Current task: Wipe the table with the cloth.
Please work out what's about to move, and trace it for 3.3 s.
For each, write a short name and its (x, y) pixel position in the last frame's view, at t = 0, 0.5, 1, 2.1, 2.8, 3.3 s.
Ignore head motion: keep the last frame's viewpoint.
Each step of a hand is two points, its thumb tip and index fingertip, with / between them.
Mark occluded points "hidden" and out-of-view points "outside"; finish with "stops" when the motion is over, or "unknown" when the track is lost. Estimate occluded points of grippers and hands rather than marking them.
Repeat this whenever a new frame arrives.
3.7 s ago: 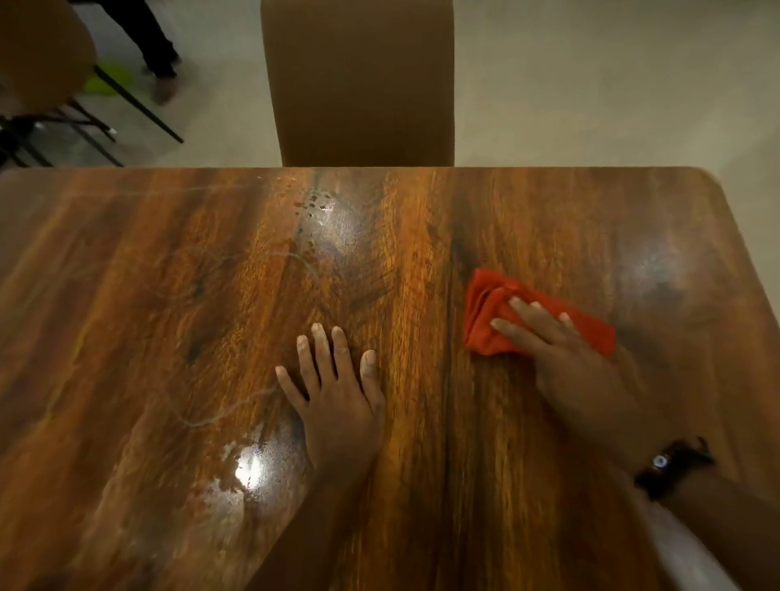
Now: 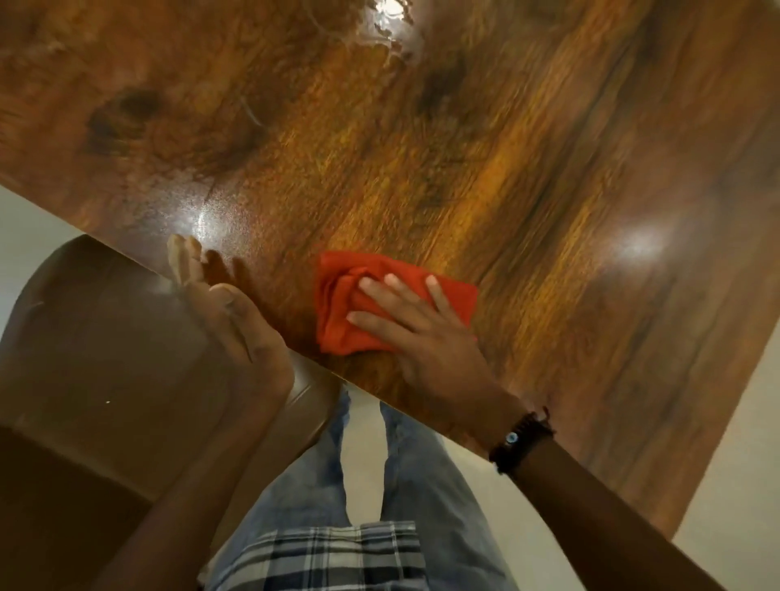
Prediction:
red cloth: hidden hidden (524, 90) (518, 45) outside outside

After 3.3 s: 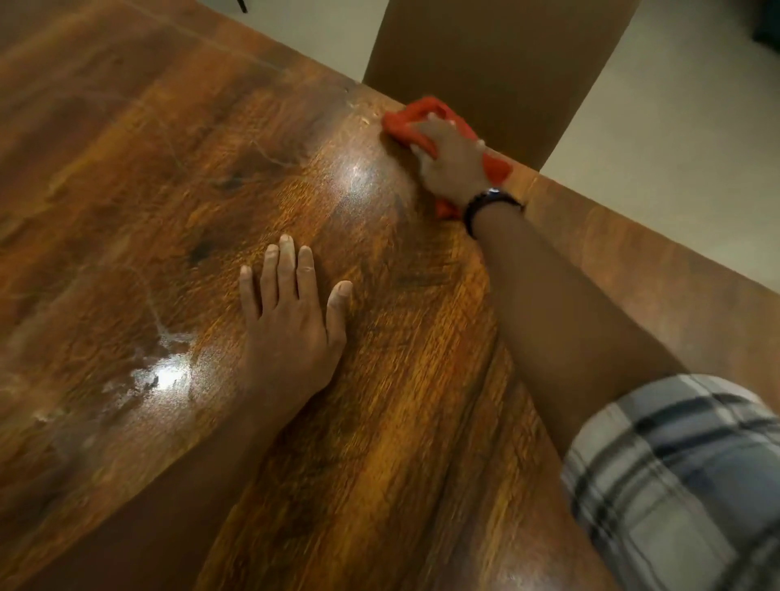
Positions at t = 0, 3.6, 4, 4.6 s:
red cloth: (447, 155) hidden outside (86, 414)

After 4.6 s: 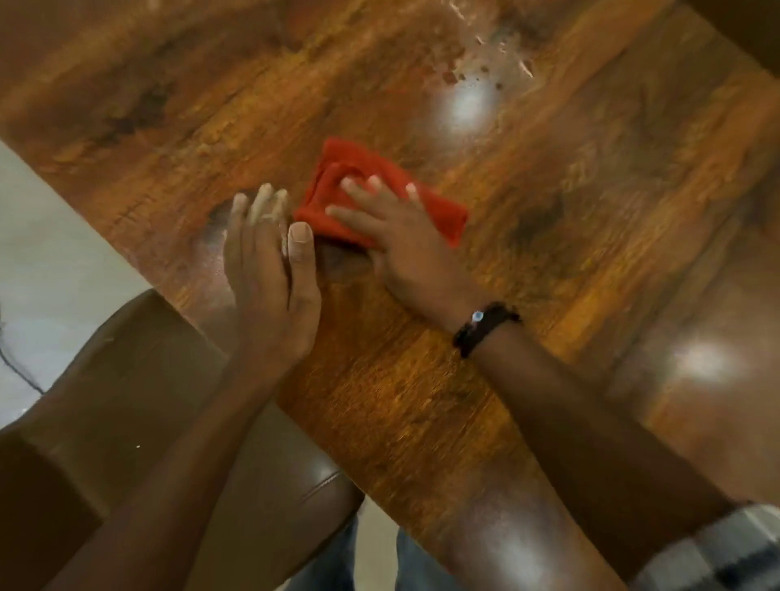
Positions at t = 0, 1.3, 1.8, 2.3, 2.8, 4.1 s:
red cloth: (375, 201) (690, 55) (511, 68) (655, 8) (677, 120) (385, 149)
left hand: (292, 224)/(280, 190) (483, 139)/(428, 95) (485, 138)/(433, 95) (484, 140)/(434, 94) (482, 140)/(435, 96) (245, 201)/(203, 168)
right hand: (377, 239)/(338, 205) (660, 58)/(656, 27) (496, 99)/(478, 52) outside (651, 118)/(661, 77) (356, 182)/(339, 134)

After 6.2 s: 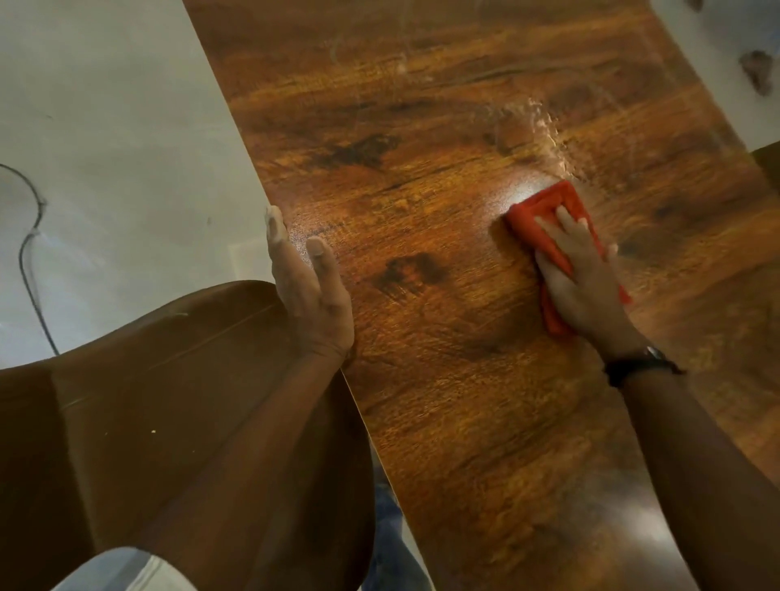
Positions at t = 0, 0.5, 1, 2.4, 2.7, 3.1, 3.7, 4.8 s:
red cloth: (564, 255) (434, 237) (499, 135) (752, 162) (644, 143) (778, 239) (748, 317) (666, 281)
right hand: (531, 246)/(525, 206) (440, 260)/(399, 223) (475, 141)/(460, 102) (739, 141)/(739, 121) (621, 138)/(626, 103) (760, 216)/(772, 194) (719, 309)/(741, 272) (626, 265)/(642, 228)

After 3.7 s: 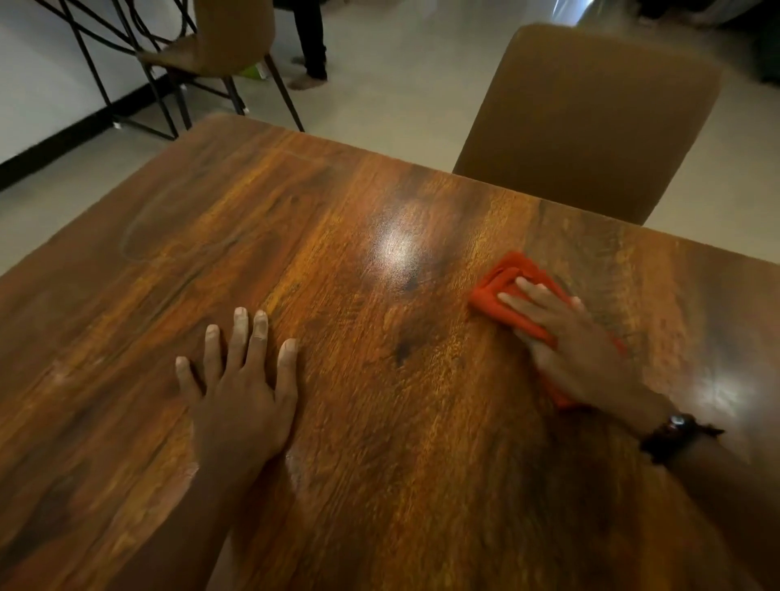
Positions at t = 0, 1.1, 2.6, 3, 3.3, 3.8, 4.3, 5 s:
red cloth: (545, 322) (454, 355) outside (43, 436) (223, 295) outside (203, 465) (302, 191)
left hand: (289, 347)/(260, 310) (209, 528)/(197, 458) outside outside outside outside outside (190, 323)/(127, 303)
right hand: (521, 330)/(505, 288) (412, 367)/(396, 324) outside (11, 467)/outside (196, 309)/(192, 275) outside (191, 497)/(147, 463) (275, 199)/(265, 175)

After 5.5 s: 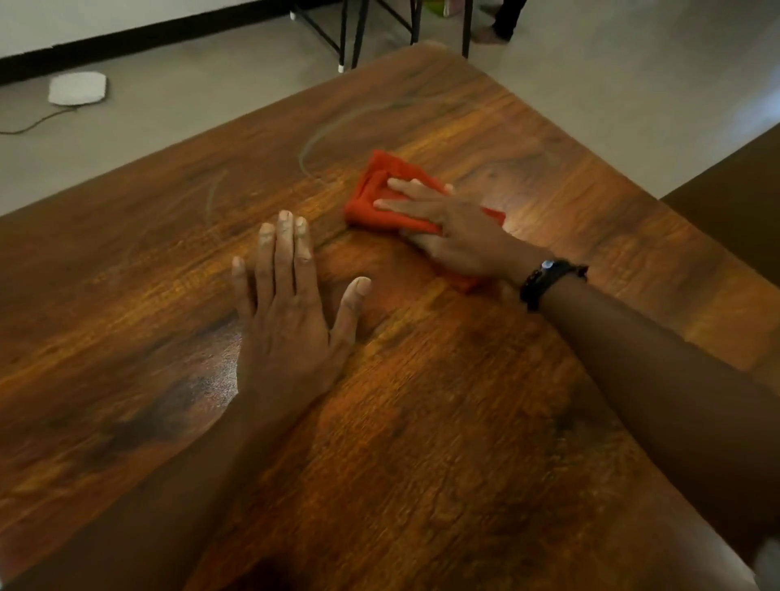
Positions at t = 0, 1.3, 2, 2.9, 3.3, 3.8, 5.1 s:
red cloth: (420, 213) (608, 227) (590, 306) (250, 359) (255, 395) outside (93, 245)
left hand: (360, 280)/(300, 220) (358, 281)/(333, 236) (356, 279)/(329, 239) outside outside outside outside
right hand: (404, 230)/(379, 196) (567, 215)/(564, 184) (546, 292)/(550, 253) (200, 383)/(182, 326) (239, 415)/(205, 358) outside (26, 272)/(22, 226)

